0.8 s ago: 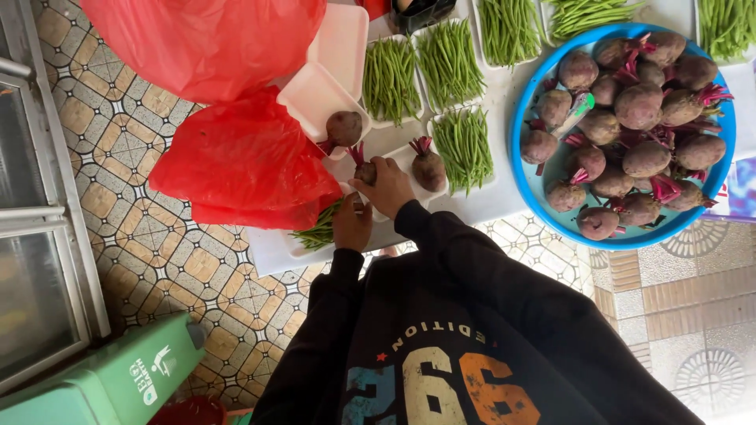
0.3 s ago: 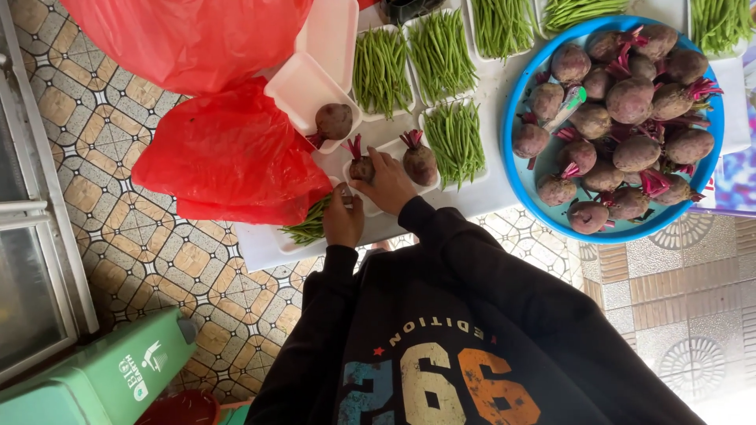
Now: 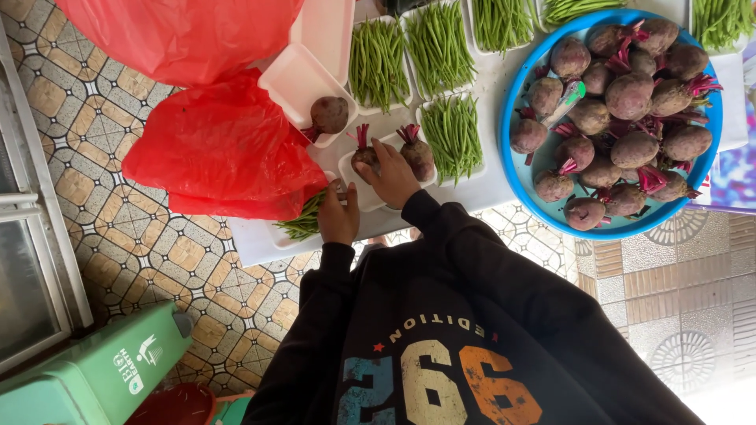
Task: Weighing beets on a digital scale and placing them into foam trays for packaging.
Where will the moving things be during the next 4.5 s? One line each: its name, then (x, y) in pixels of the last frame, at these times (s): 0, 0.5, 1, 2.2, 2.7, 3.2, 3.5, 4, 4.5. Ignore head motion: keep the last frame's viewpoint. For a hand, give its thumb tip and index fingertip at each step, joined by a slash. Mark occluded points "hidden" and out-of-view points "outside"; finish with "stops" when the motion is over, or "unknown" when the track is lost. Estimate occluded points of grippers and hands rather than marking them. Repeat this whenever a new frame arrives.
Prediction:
round beet with magenta stalks: (634, 149) (634, 149) (634, 149) (644, 150) (627, 136) (407, 249) (362, 233) (364, 200) (380, 165)
left hand: (352, 187)/(342, 182) (355, 189)/(344, 184) (352, 195)/(345, 193) (361, 264)/(359, 265) (376, 270)/(374, 270) (381, 228)/(415, 219) (375, 230)/(354, 212) (396, 207)/(350, 181) (402, 174)/(370, 150)
right hand: (358, 165)/(373, 138) (400, 125)/(402, 112) (531, 140)/(522, 139) (617, 166)/(665, 142) (655, 134)/(619, 128) (416, 267)/(387, 226) (376, 178)/(375, 134) (411, 163)/(421, 143) (407, 181)/(429, 143)

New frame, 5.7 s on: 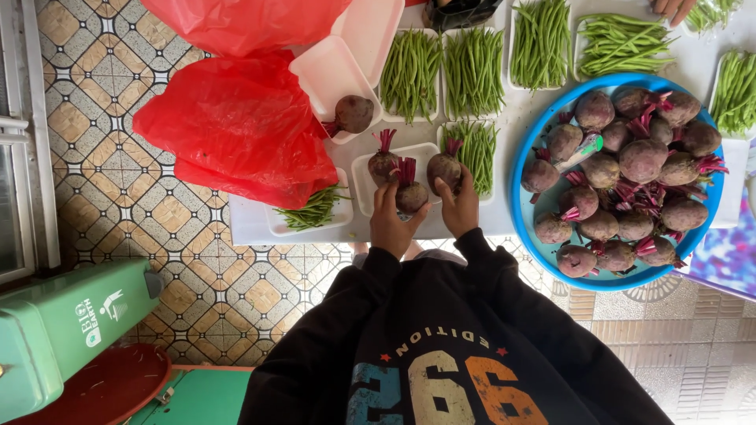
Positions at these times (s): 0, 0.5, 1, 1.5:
oval beet with short red stalks: (444, 172) (450, 171) (497, 188) hidden
round beet with magenta stalks: (411, 197) (421, 194) (433, 187) (434, 187)
left hand: (429, 208)/(397, 184) (441, 203)/(410, 181) (445, 204)/(419, 173) (440, 209)/(417, 175)
right hand: (436, 180)/(458, 163) (444, 179)/(467, 163) (496, 194)/(520, 182) (619, 216)/(669, 207)

